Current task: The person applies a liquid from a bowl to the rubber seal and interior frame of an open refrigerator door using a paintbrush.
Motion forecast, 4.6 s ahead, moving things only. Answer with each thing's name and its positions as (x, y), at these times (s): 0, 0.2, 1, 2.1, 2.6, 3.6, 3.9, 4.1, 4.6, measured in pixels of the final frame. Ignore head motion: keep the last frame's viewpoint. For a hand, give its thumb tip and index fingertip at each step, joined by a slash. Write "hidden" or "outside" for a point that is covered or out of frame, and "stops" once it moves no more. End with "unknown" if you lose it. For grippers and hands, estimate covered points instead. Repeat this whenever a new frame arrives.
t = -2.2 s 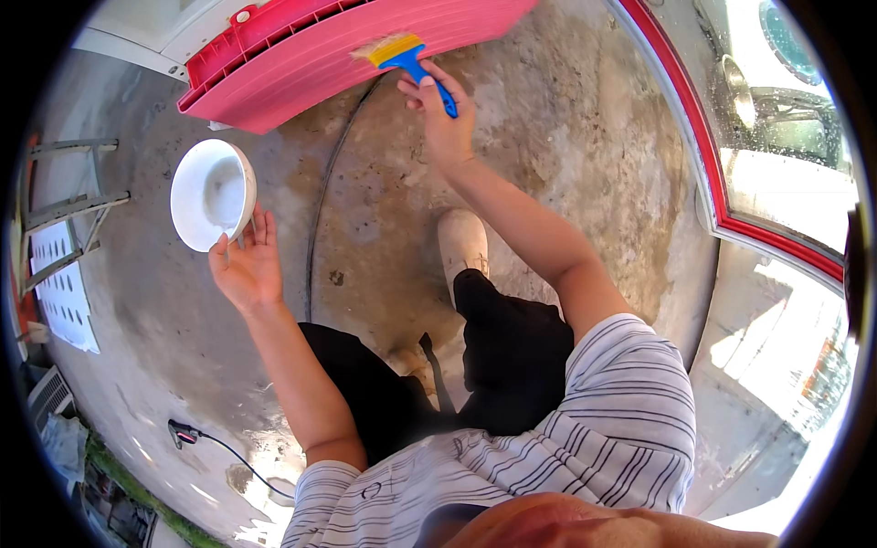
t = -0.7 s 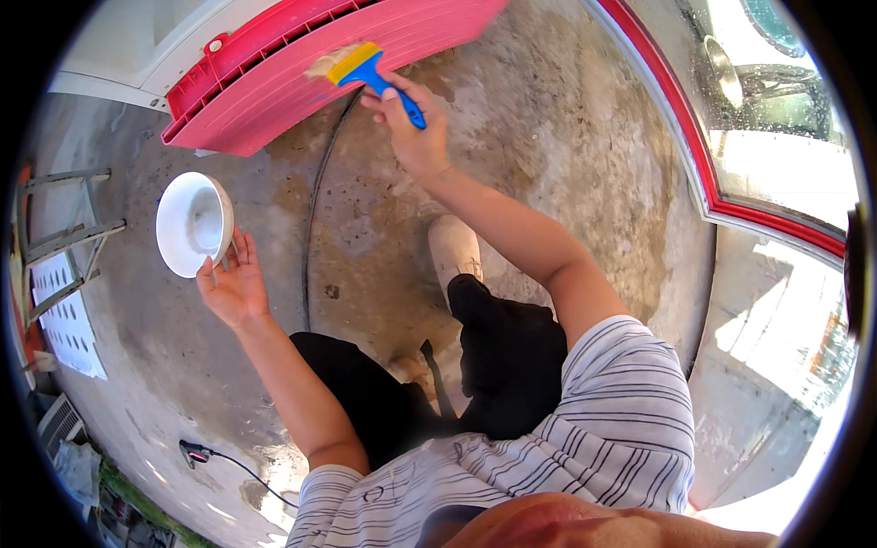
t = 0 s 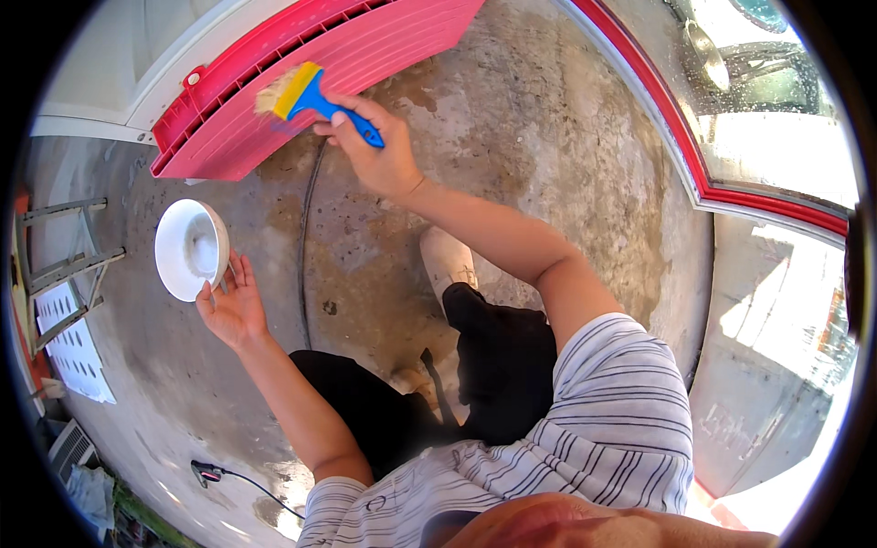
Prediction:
white bowl: (192, 249) (192, 249) (191, 252) (188, 260) (189, 259) (192, 259) (186, 268) stops
blue and yellow paintbrush: (314, 100) (510, 27) (409, 45) (243, 143) (474, 47) (310, 139) (469, 74) (331, 133) (419, 74)
left hand: (204, 282)/(209, 259) (205, 284)/(211, 260) (207, 284)/(210, 261) (202, 293)/(204, 270) (204, 291)/(207, 270) (206, 293)/(209, 270) (202, 303)/(204, 278) stops
right hand: (337, 119)/(332, 99) (524, 42)/(522, 30) (430, 70)/(431, 48) (281, 159)/(258, 147) (482, 56)/(480, 47) (343, 128)/(335, 132) (481, 83)/(471, 81) (356, 132)/(352, 134) (452, 84)/(443, 80)

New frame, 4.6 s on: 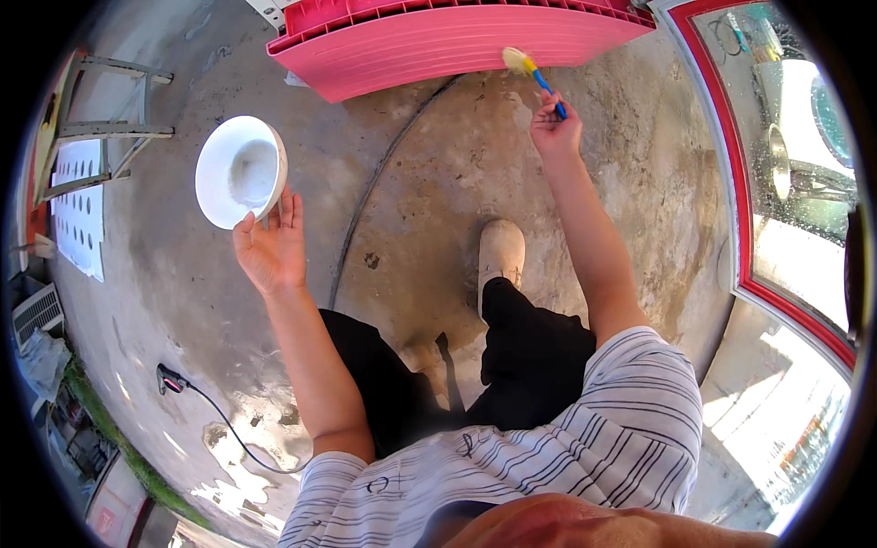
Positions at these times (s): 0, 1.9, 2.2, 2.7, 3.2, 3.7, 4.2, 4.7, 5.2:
white bowl: (241, 171) (310, 128) (312, 128) (317, 126) (324, 124) (332, 122) (327, 122) (313, 131) (314, 130)
blue and yellow paintbrush: (536, 77) (301, 7) (294, 11) (291, 14) (328, 120) (336, 86) (291, 9) outside (325, 1)
left hand: (250, 211)/(256, 192) (318, 174)/(315, 151) (319, 174)/(315, 152) (325, 171)/(318, 152) (342, 164)/(326, 148) (347, 159)/(323, 147) (339, 159)/(327, 143) (323, 168)/(313, 152) (324, 169)/(316, 152)
right hand: (562, 99)/(555, 91) (273, 19)/outside (267, 18)/outside (268, 23)/outside (306, 110)/(343, 105) (323, 74)/(338, 65) (269, 20)/outside outside (300, 1)/outside

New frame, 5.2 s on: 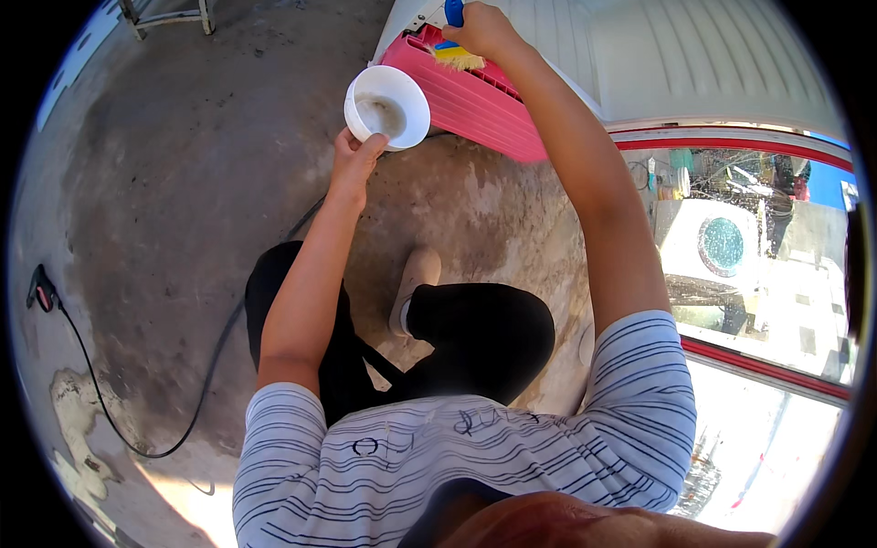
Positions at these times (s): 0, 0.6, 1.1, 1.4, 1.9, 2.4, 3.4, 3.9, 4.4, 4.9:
blue and yellow paintbrush: (454, 41) (476, 45) (467, 45) (485, 38) (489, 53) (504, 56) (497, 63) (508, 70) (521, 78) (525, 77)
right hand: (445, 30)/(466, 26) (466, 33)/(489, 29) (455, 35)/(478, 31) (470, 26)/(488, 24) (478, 43)/(499, 42) (484, 42)/(507, 46) (495, 53)/(516, 53) (506, 63)/(524, 60) (519, 66)/(538, 68) (518, 69)/(538, 72)

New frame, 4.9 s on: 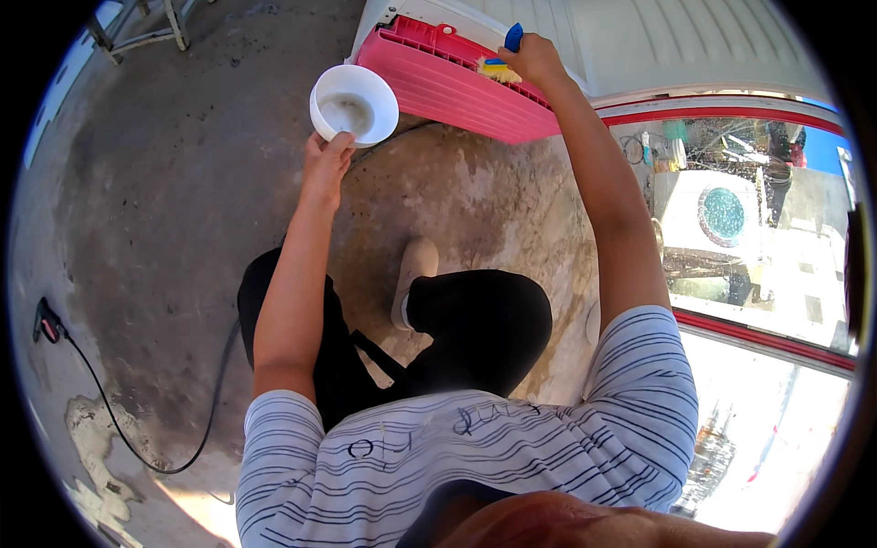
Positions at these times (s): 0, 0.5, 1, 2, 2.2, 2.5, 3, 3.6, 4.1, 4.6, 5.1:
blue and yellow paintbrush: (503, 58) (511, 66) (518, 69) (529, 76) (528, 71) (537, 85) (536, 81) (555, 83) (565, 85) (562, 87) (560, 162)
left hand: (350, 134)/(332, 126) (348, 131)/(331, 126) (348, 131)/(331, 127) (345, 131)/(330, 126) (344, 133)/(329, 127) (344, 131)/(329, 126) (343, 132)/(330, 127) (339, 133)/(323, 128) stops
right hand: (495, 50)/(516, 51) (509, 59)/(529, 63) (517, 58)/(535, 63) (527, 66)/(545, 66) (530, 66)/(548, 69) (536, 71)/(553, 73) (533, 71)/(550, 74) (546, 74)/(563, 79) (559, 79)/(575, 86) (557, 86)/(574, 93) (569, 154)/(565, 167)

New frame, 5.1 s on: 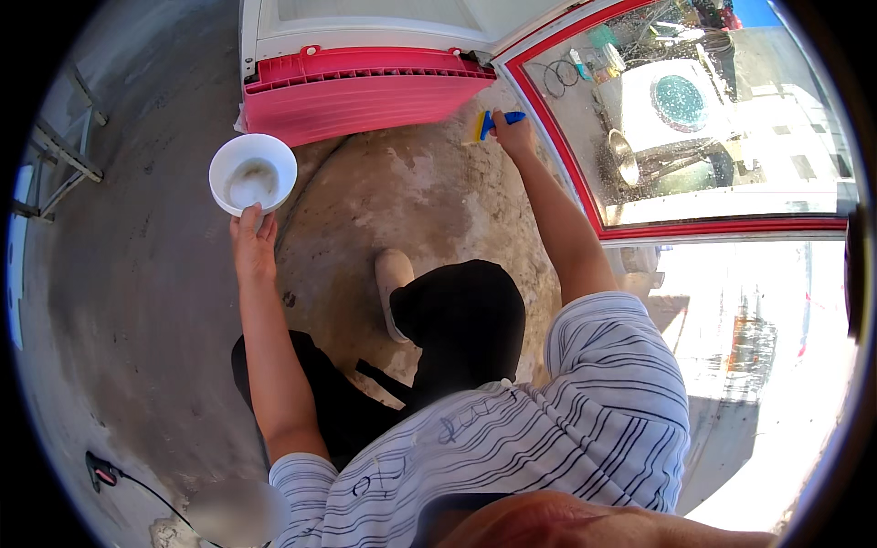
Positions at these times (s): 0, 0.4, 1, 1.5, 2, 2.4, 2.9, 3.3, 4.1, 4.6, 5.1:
white bowl: (252, 174) (271, 169) (295, 170) (333, 169) (372, 175) (382, 181) (384, 189) (413, 189) stops
blue and yellow paintbrush: (493, 123) (511, 76) (553, 154) (546, 143) (514, 89) (533, 118) (520, 98) (588, 221) (561, 123) (580, 155) (609, 227)
left hand: (256, 203)/(250, 200) (270, 202)/(264, 198) (290, 203)/(280, 195) (323, 202)/(316, 193) (359, 205)/(350, 189) (367, 210)/(360, 192) (371, 216)/(361, 195) (398, 214)/(393, 194) (393, 211)/(384, 191) (395, 209)/(388, 194) (393, 213)/(387, 197)
right hand: (498, 112)/(501, 126) (518, 86)/(522, 82) (549, 162)/(551, 155) (547, 162)/(551, 154) (520, 109)/(524, 100) (530, 133)/(534, 124) (519, 112)/(518, 104) (589, 228)/(587, 221) (559, 138)/(565, 134) (569, 161)/(574, 152) (606, 231)/(610, 227)

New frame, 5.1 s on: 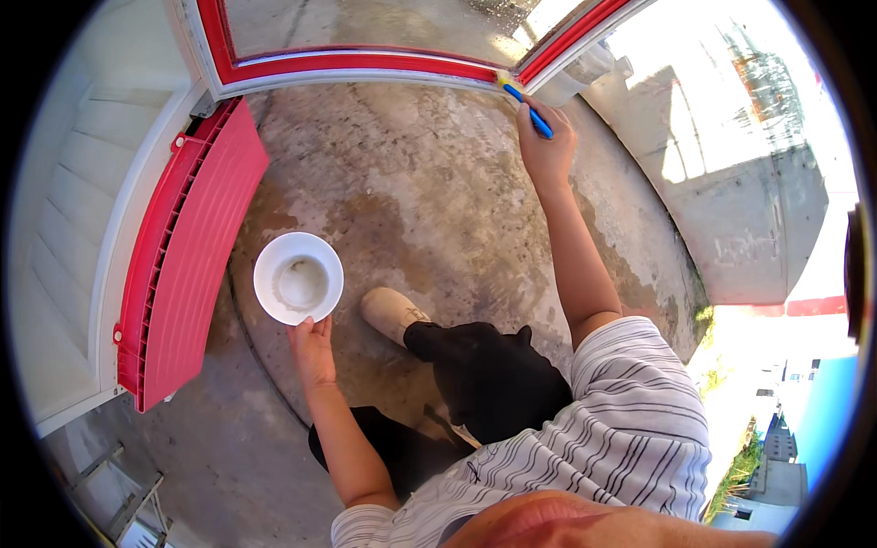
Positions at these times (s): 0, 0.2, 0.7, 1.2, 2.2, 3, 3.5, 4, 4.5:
white bowl: (297, 278) (300, 275) (304, 273) (295, 282) (299, 285) (283, 306) (277, 309) (282, 306) (262, 276)
blue and yellow paintbrush: (519, 99) (454, 89) (355, 80) (456, 90) (361, 83) (229, 124) (237, 116) (226, 124) (271, 207)
left hand: (307, 318)/(294, 300) (306, 315)/(298, 298) (310, 313)/(301, 296) (303, 321)/(292, 302) (307, 325)/(294, 306) (299, 347)/(281, 327) (295, 350)/(278, 331) (297, 345)/(281, 327) (278, 314)/(263, 302)
right hand: (520, 106)/(521, 95) (467, 105)/(468, 90) (372, 100)/(368, 85) (478, 103)/(476, 91) (380, 96)/(378, 84) (241, 135)/(233, 120) (245, 135)/(238, 119) (237, 133)/(233, 118) (267, 184)/(268, 197)

